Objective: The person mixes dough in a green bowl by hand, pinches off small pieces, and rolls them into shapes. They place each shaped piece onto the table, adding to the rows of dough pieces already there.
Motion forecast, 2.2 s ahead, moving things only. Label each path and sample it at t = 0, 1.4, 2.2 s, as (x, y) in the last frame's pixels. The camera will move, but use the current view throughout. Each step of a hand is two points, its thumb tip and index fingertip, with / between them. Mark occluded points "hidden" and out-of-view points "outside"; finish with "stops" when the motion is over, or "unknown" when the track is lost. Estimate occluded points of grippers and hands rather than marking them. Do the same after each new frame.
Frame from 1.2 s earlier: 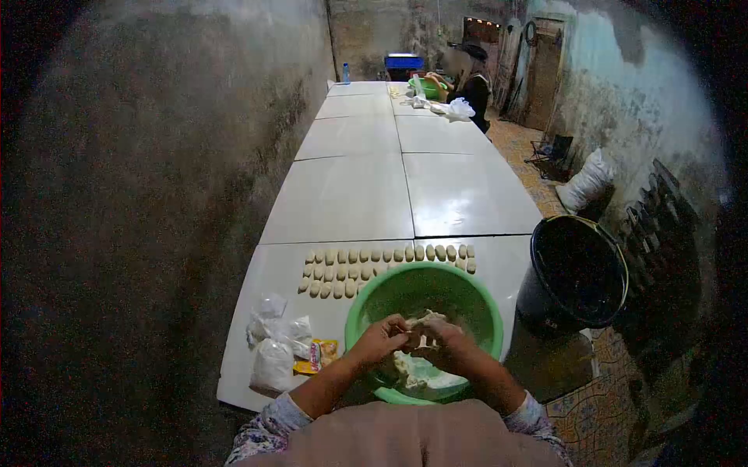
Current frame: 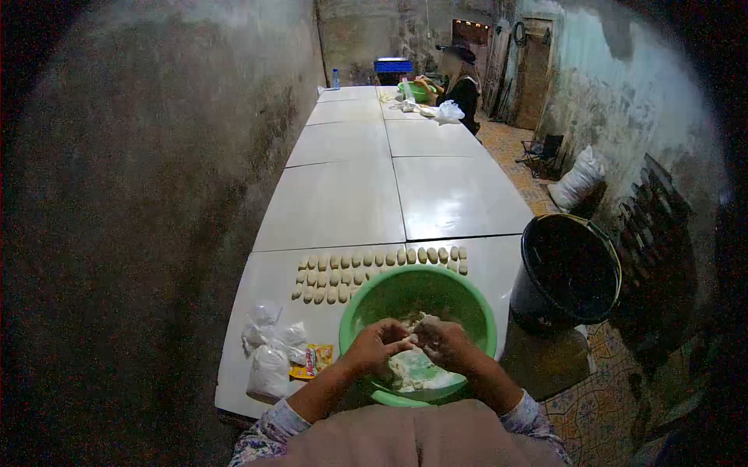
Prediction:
left hand: (409, 339)/(406, 332) (405, 337)/(402, 334) (402, 334)/(388, 321)

